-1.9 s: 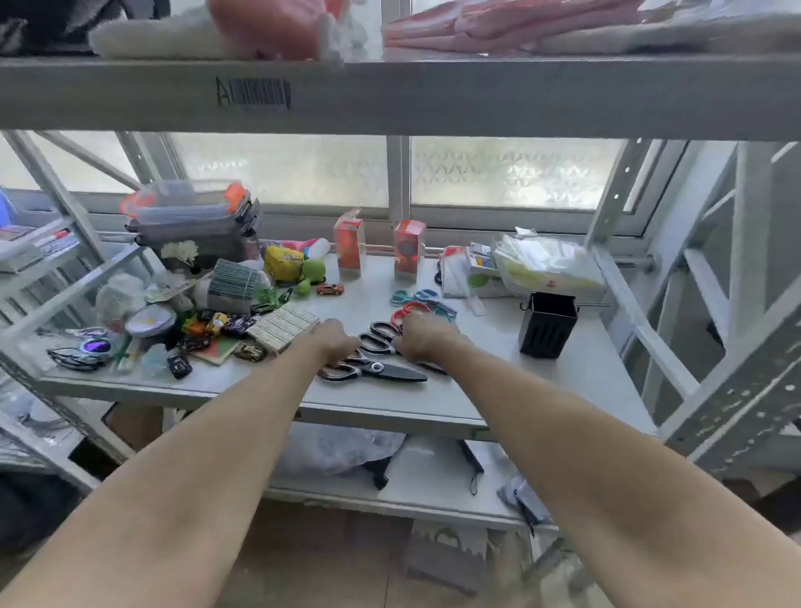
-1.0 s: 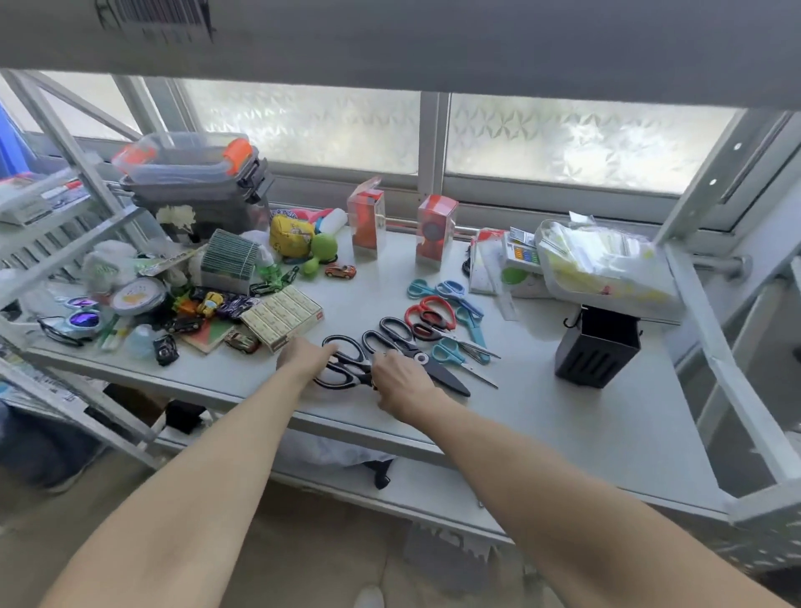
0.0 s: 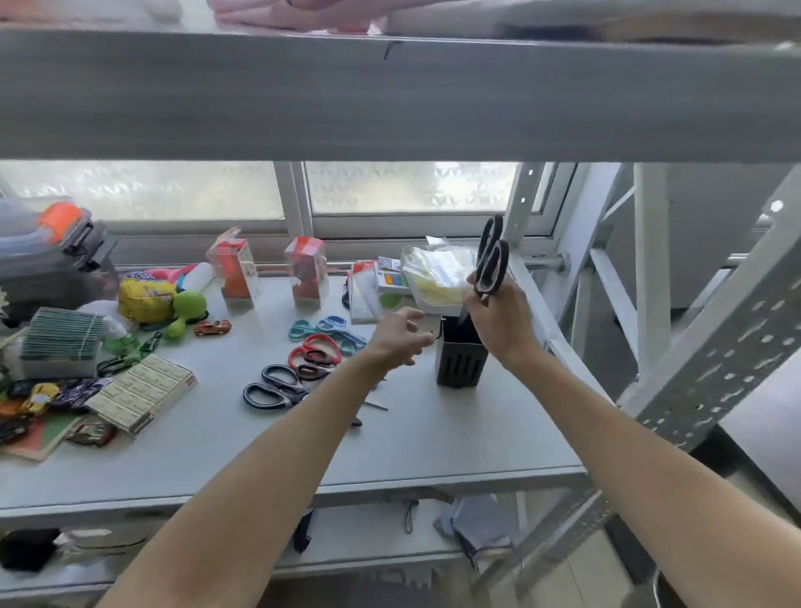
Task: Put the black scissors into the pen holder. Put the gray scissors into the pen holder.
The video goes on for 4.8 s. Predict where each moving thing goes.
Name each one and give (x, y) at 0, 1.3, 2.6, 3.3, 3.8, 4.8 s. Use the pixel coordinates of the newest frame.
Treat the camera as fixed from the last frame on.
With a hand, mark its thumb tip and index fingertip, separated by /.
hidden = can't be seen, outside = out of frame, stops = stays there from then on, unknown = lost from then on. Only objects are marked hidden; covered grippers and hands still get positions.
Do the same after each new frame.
large black scissors: (486, 276) (446, 302) (442, 296) stops
large dark gray scissors: (288, 392) (288, 392) (327, 350) (489, 273) (452, 303) (454, 298)
left hand: (430, 338)/(421, 316) (437, 364)/(433, 325) (307, 294)/(313, 321) (447, 350)/(440, 310) (447, 358)/(446, 323) (293, 365)/(280, 362)
right hand: (472, 288)/(472, 289) (453, 275)/(457, 292) (350, 384)/(352, 366) (465, 297)/(474, 296) (465, 327)/(459, 322) (359, 376)/(353, 364)

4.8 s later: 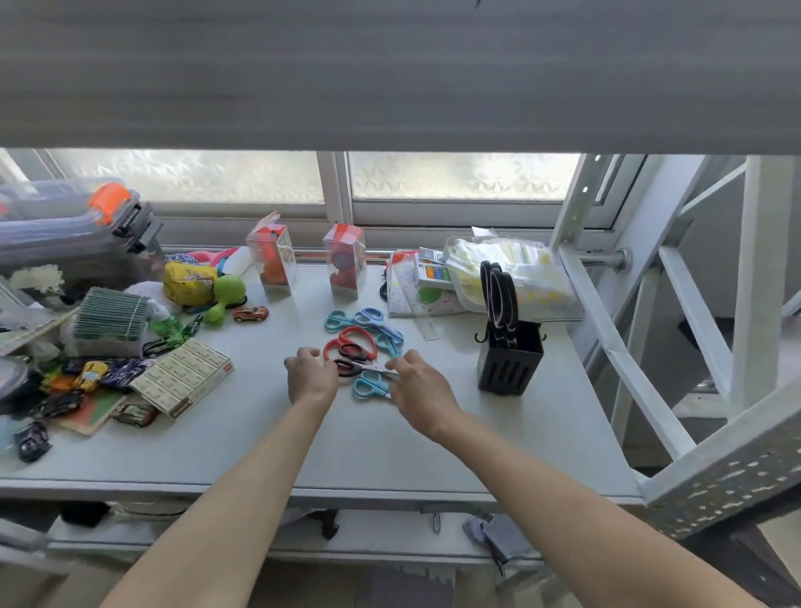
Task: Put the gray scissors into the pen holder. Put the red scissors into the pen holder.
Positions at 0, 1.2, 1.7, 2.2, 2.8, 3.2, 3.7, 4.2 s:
small black scissors: (364, 367) (500, 348) (542, 302) (521, 326) (526, 334) stops
red scissors: (352, 347) (352, 347) (352, 347) (352, 347) (352, 347) (353, 348) (356, 328) (478, 346)
left hand: (327, 360)/(315, 354) (443, 324)/(441, 328) (502, 356)/(491, 315) (502, 356)/(494, 320) (361, 331)/(357, 320) (331, 355)/(319, 352) (344, 320)/(335, 314) (426, 309)/(424, 311)
right hand: (395, 377)/(390, 363) (484, 353)/(477, 362) (535, 311)/(529, 319) (522, 340)/(517, 339) (485, 334)/(465, 311) (385, 372)/(375, 368) (365, 360)/(366, 330) (455, 368)/(457, 344)

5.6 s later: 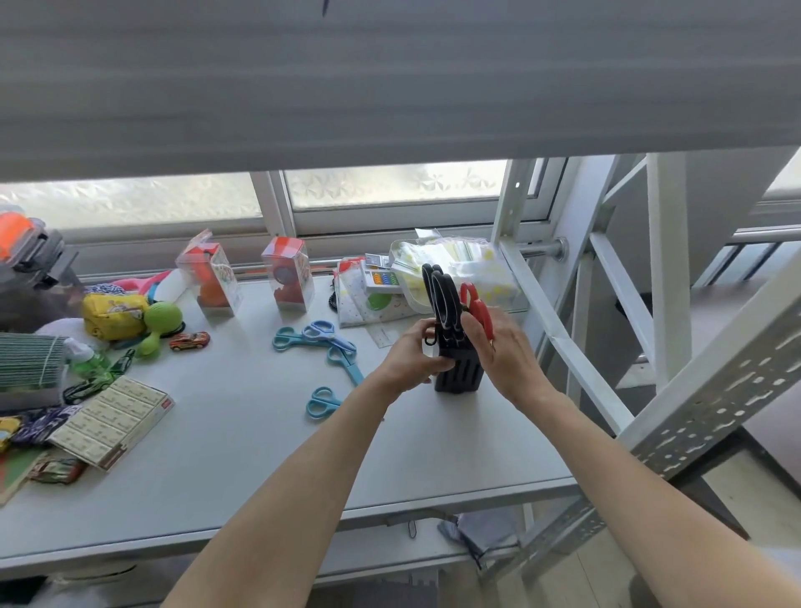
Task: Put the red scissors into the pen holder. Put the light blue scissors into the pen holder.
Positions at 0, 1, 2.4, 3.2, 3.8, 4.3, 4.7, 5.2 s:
light blue scissors with bare blades: (327, 405) (327, 405) (368, 411) (535, 288) (492, 326) stops
left hand: (450, 362)/(441, 321) (300, 387)/(298, 374) (347, 391)/(353, 396) (462, 360)/(447, 320) (461, 360)/(447, 323) (444, 368)/(438, 321) (319, 365)/(319, 349) (333, 365)/(327, 368)
right hand: (463, 314)/(462, 319) (353, 387)/(349, 377) (383, 413)/(381, 402) (517, 281)/(513, 280) (493, 281)/(484, 322) (512, 284)/(492, 288) (361, 355)/(358, 355) (374, 390)/(366, 379)

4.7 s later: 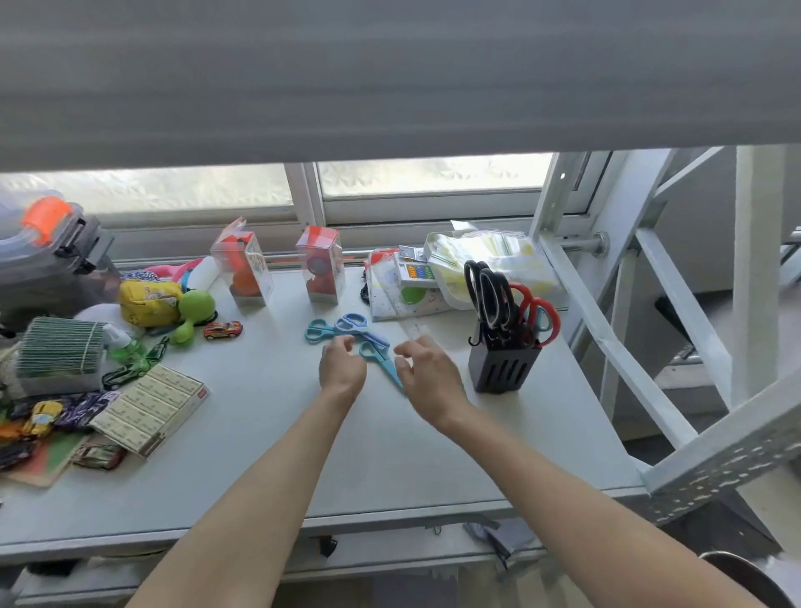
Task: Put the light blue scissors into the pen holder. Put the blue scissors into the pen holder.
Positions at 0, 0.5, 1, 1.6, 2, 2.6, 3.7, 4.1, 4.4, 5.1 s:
light blue scissors with blade cover: (382, 360) (383, 366) (467, 379) (594, 288) (545, 318) (539, 324) (539, 324) (539, 324) (539, 324) hidden
blue scissors: (359, 328) (359, 328) (359, 328) (359, 328) (359, 328) (359, 328) (354, 331) (373, 374) (411, 384) (591, 289)
light blue scissors with blade cover: (324, 331) (324, 331) (324, 331) (324, 331) (324, 331) (324, 331) (330, 338) (345, 376) (390, 403) (409, 402)
left hand: (354, 360)/(353, 343) (368, 361)/(362, 363) (425, 354)/(420, 352) (506, 357)/(485, 312) (508, 358)/(490, 320) (502, 358)/(487, 317) (319, 351)/(331, 329) (348, 384)/(352, 370) (374, 402)/(381, 387) (521, 365)/(494, 313)
right hand: (401, 352)/(396, 352) (411, 387)/(402, 375) (456, 386)/(458, 384) (584, 286)/(572, 295) (539, 289)/(528, 323) (585, 262)/(555, 273) (376, 348)/(367, 333) (393, 377)/(391, 364) (414, 404)/(418, 390) (584, 290)/(570, 302)

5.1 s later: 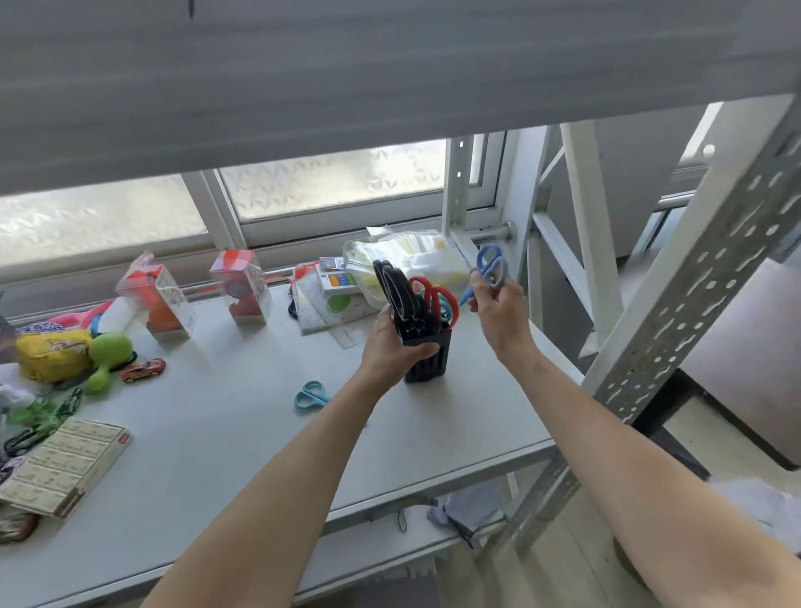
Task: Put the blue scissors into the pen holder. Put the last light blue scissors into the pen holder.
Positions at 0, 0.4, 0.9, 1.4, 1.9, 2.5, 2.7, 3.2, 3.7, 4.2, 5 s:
blue scissors: (484, 271) (461, 269) (451, 267) (434, 281) (436, 290) hidden hidden hidden hidden hidden (439, 299)
light blue scissors with blade cover: (315, 397) (315, 397) (315, 397) (315, 397) (315, 397) (315, 397) (315, 397) (311, 402) (471, 352) (478, 257) (466, 256)
left hand: (436, 349)/(408, 306) (430, 342)/(402, 312) (428, 343)/(402, 314) (427, 345)/(402, 316) (431, 344)/(405, 317) (319, 367)/(314, 350) (287, 389)/(281, 378) (308, 396)/(306, 407) (411, 361)/(370, 319) (463, 335)/(410, 289) (434, 339)/(401, 301)
right hand: (475, 272)/(469, 284) (451, 272)/(446, 277) (440, 273)/(437, 288) (442, 254)/(432, 302) (445, 273)/(433, 300) (469, 253)/(451, 266) (374, 328)/(365, 341) (341, 407)/(338, 396) (453, 356)/(451, 365) (449, 268)/(447, 284) (439, 272)/(439, 282)

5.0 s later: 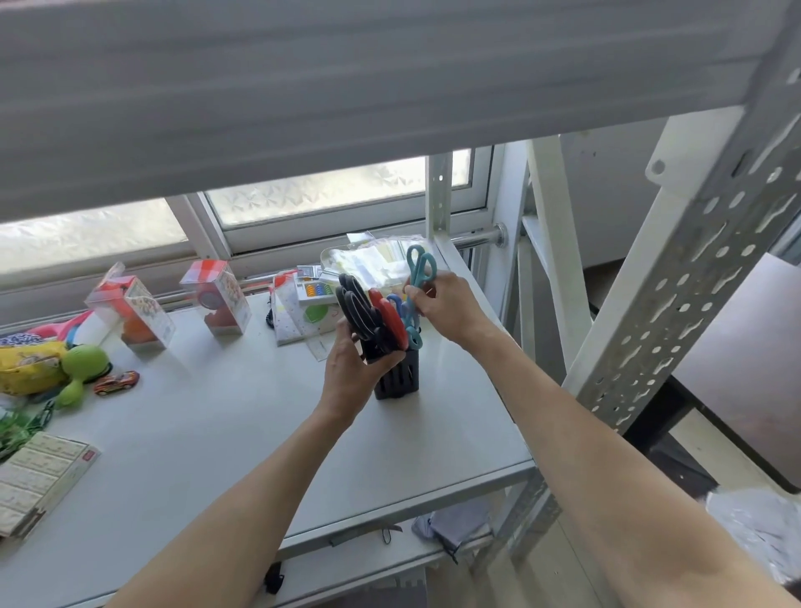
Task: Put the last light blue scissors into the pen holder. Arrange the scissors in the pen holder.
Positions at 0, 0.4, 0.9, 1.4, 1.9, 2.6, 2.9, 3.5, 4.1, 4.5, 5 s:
small black scissors: hidden hidden hidden hidden hidden hidden hidden (376, 310) (429, 220) (459, 258) (445, 348)
red scissors: (389, 318) (395, 319) (394, 325) (397, 321) (388, 306) (394, 299) (389, 297) (412, 318) (412, 318) (412, 318) (401, 321)
light blue scissors with blade cover: (418, 275) (411, 274) (403, 292) hidden hidden hidden hidden hidden hidden hidden hidden
left hand: (402, 355)/(369, 315) (407, 355)/(377, 315) (403, 351)/(389, 324) (417, 352)/(389, 317) (407, 343)/(395, 315) (414, 340)/(393, 315) (412, 334)/(390, 316) (411, 339)/(392, 321) (416, 347)/(381, 306) (402, 324)/(372, 298) (389, 312)/(370, 301)
right hand: (405, 286)/(408, 296) (403, 286)/(409, 299) (392, 285)/(394, 312) (405, 298)/(391, 303) (387, 312)/(387, 287) (386, 294)/(392, 295) (380, 292)/(391, 289) (374, 314)/(388, 303) (459, 182)/(461, 190) (471, 239)/(476, 242) (405, 308)/(418, 319)

